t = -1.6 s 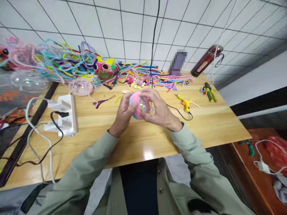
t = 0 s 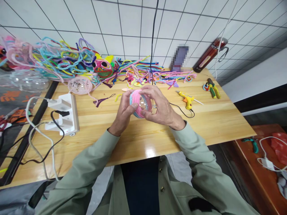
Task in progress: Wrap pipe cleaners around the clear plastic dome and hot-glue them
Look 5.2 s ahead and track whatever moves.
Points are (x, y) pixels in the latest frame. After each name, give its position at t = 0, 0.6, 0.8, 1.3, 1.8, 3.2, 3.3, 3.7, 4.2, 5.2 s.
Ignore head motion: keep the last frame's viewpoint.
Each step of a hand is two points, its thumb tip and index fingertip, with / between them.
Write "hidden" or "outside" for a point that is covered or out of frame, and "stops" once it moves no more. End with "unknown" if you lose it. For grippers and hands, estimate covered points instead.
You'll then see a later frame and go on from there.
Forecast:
right hand: (142, 112)/(137, 95) (142, 113)/(137, 95) (142, 113)/(136, 95) (141, 113)/(137, 96) (141, 112)/(137, 95) (138, 113)/(136, 96) (138, 113)/(136, 97) stops

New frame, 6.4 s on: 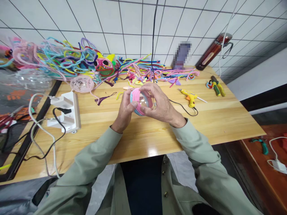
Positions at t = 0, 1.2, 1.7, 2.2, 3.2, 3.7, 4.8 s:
left hand: (136, 102)/(135, 89) (134, 100)/(135, 90) (138, 102)/(136, 90) (134, 94)/(140, 89) (138, 104)/(140, 88) (141, 108)/(142, 91) (137, 104)/(139, 88)
right hand: (138, 108)/(137, 93) (138, 107)/(137, 93) (138, 107)/(138, 92) (141, 109)/(137, 94) (139, 115)/(135, 92) (140, 121)/(140, 90) (142, 116)/(135, 88)

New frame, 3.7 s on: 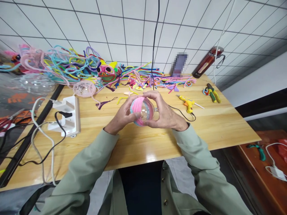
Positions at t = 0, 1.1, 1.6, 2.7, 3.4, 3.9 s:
left hand: (142, 113)/(143, 97) (138, 109)/(140, 94) (137, 103)/(138, 97) (140, 103)/(139, 95) (139, 102)/(141, 95) (138, 100)/(139, 99)
right hand: (140, 126)/(142, 96) (143, 120)/(137, 94) (140, 119)/(133, 96) (140, 120)/(138, 98) (143, 119)/(139, 98) (144, 122)/(136, 100)

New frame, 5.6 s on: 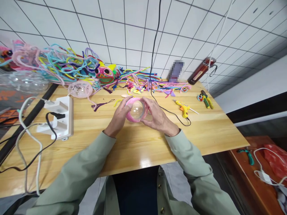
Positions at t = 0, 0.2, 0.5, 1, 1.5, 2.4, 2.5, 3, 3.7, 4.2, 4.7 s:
clear plastic dome wrapped in pink and blue pipe cleaners: (136, 110) (135, 112) (133, 116) (133, 113) (133, 110) (132, 109) (132, 109) (133, 110) (134, 109) (137, 109) (140, 110)
right hand: (139, 120)/(140, 98) (139, 121)/(138, 100) (139, 122)/(132, 104) (139, 120)/(135, 102) (138, 117)/(137, 100) (141, 114)/(136, 100) (142, 114)/(136, 100) (143, 113)/(138, 101) (141, 114)/(137, 99) (143, 116)/(139, 98) (146, 117)/(141, 99)

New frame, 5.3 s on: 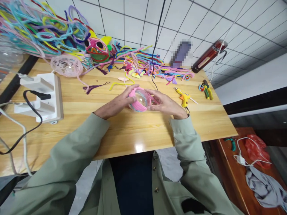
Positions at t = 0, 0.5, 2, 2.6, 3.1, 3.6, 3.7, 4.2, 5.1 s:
clear plastic dome wrapped in pink and blue pipe cleaners: (139, 100) (139, 100) (138, 96) (137, 95) (137, 93) (139, 90) (138, 90) (139, 90) (139, 92)
left hand: (137, 98)/(139, 86) (139, 99)/(139, 89) (137, 95)/(137, 84) (135, 94)/(135, 84) (137, 94)/(134, 81) (140, 104)/(132, 77) (141, 104)/(132, 77) (143, 107)/(131, 76) (141, 103)/(132, 80)
right hand: (145, 110)/(141, 91) (146, 108)/(139, 93) (151, 100)/(152, 88) (165, 91)/(164, 93) (151, 96)/(157, 93) (147, 101)/(156, 91) (147, 101)/(156, 91) (147, 102)/(155, 93) (146, 101)/(153, 91)

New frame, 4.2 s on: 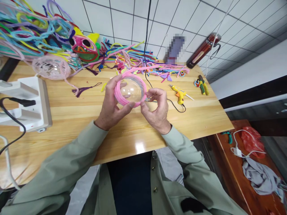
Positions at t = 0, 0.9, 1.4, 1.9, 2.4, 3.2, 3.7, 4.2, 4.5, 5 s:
clear plastic dome wrapped in pink and blue pipe cleaners: (130, 91) (131, 93) (131, 93) (131, 94) (133, 97) (132, 96) stops
left hand: (135, 108)/(122, 76) (134, 104)/(122, 79) (132, 103)/(120, 81) (135, 100)/(122, 84) (136, 99)/(129, 88) (135, 100)/(125, 87) (135, 102)/(123, 86) unknown
right hand: (140, 102)/(148, 92) (139, 101)/(146, 90) (139, 100)/(144, 90) (138, 99)/(141, 91) (143, 96)/(140, 92) (139, 99)/(141, 92) (139, 98)/(141, 92) (138, 100)/(141, 92) (138, 100)/(141, 91) (141, 102)/(146, 94)

